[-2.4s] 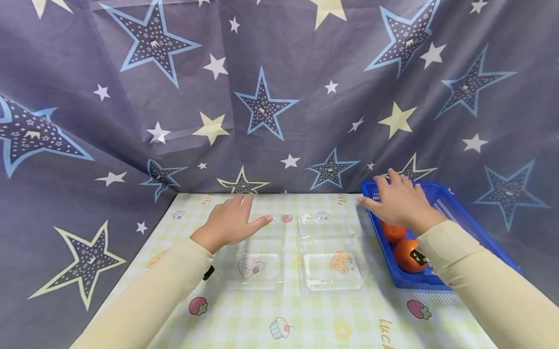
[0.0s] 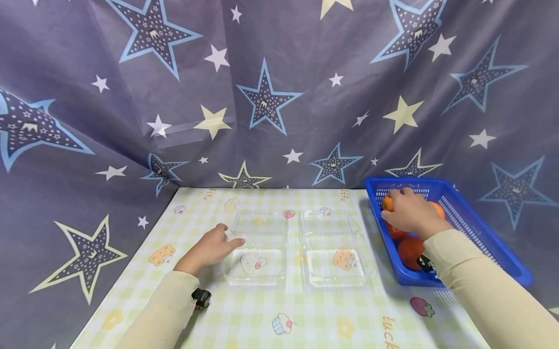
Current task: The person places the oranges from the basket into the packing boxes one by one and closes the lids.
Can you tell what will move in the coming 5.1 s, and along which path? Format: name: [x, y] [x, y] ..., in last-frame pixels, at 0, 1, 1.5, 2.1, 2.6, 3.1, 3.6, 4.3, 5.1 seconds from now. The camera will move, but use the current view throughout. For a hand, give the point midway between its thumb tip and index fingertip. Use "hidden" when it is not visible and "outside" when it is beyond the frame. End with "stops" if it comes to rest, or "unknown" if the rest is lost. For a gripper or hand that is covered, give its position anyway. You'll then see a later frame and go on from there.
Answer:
orange: [397, 228] [397, 228] [394, 224] [394, 223] [395, 222] [401, 215] [404, 208] [406, 201] [406, 200]
left hand: [229, 232] [222, 242] [220, 246] stops
right hand: [377, 202] [379, 212] [380, 217] [381, 221] [383, 221] [388, 212] [392, 204] [393, 196] [393, 195]

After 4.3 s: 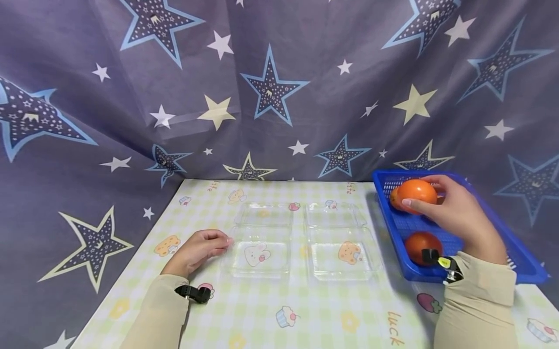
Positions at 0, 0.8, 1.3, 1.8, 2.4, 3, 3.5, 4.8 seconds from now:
orange: [418, 196] [417, 195] [418, 194] [414, 193] [409, 191] [410, 190] [395, 191] [359, 192]
right hand: [403, 191] [404, 189] [405, 189] [403, 188] [394, 187] [395, 185] [380, 188] [346, 182]

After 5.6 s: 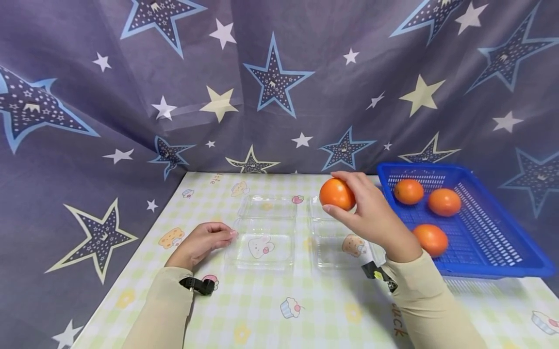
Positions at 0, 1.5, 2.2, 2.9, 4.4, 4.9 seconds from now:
orange: [337, 196] [287, 213] [272, 227] [264, 239] [261, 245] [260, 245]
right hand: [320, 191] [272, 211] [259, 227] [252, 238] [253, 244] [253, 245]

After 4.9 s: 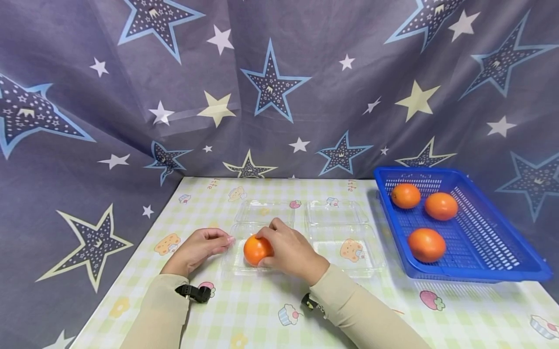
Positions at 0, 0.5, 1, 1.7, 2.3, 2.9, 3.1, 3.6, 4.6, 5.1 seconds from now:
orange: [258, 250] [253, 251] [249, 251] stops
right hand: [251, 250] [249, 250] [246, 250] [243, 248] [243, 248] [249, 245] [255, 241] [271, 229] [304, 209] [325, 199]

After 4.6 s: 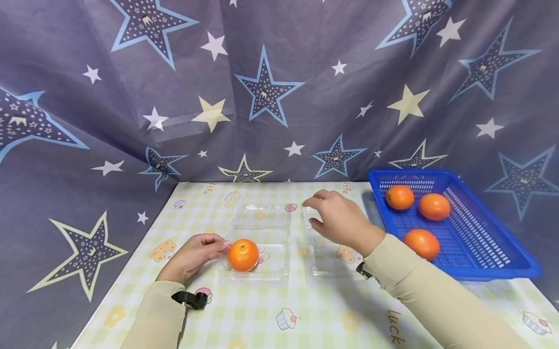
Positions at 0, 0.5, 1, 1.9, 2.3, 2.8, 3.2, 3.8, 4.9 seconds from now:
right hand: [299, 213] [320, 202] [338, 197] [369, 189] [384, 187] [401, 186] [412, 189] [420, 196] [422, 204]

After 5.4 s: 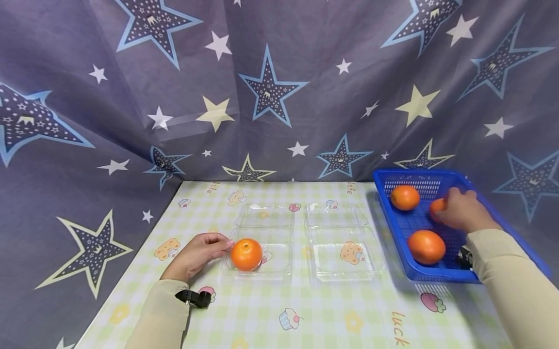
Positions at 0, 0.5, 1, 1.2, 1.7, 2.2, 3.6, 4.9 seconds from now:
orange: [442, 211] [443, 214] [444, 217] [445, 216] [448, 211] [451, 203] [446, 185] [391, 193]

